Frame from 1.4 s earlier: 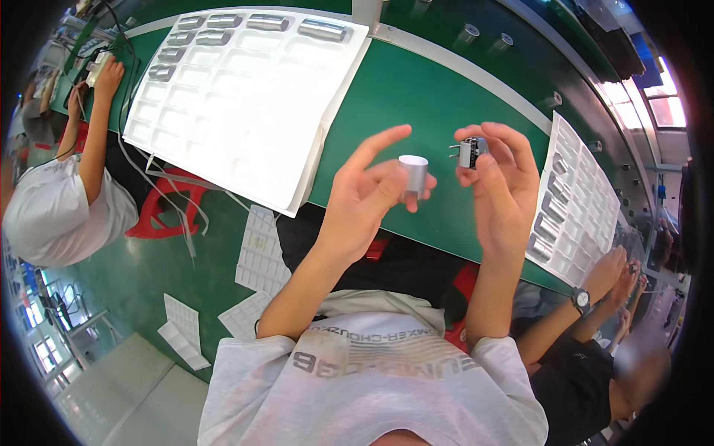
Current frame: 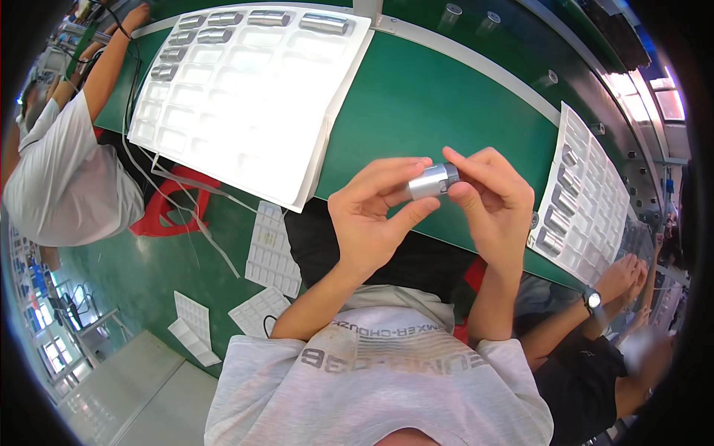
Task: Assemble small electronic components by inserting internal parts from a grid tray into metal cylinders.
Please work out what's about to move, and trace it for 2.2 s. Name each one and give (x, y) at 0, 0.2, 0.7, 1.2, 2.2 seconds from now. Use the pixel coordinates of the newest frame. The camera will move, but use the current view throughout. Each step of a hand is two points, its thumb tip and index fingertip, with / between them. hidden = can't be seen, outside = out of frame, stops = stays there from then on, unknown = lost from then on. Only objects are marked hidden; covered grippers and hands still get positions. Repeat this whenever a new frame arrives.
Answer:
silver metal cylinder shell: (427, 183) (428, 179) (437, 191) (442, 114) (494, 33)
small black and grey electronic insert: (450, 174) (450, 168) (441, 187) (461, 107) (499, 26)
left hand: (429, 203)/(421, 162) (430, 198)/(422, 161) (440, 209)/(422, 191) (413, 174)/(410, 140) (159, 73)/(151, 74)
right hand: (448, 186)/(449, 150) (437, 186)/(446, 140) (435, 195)/(437, 163) (467, 108)/(469, 81) (518, 195)/(530, 179)

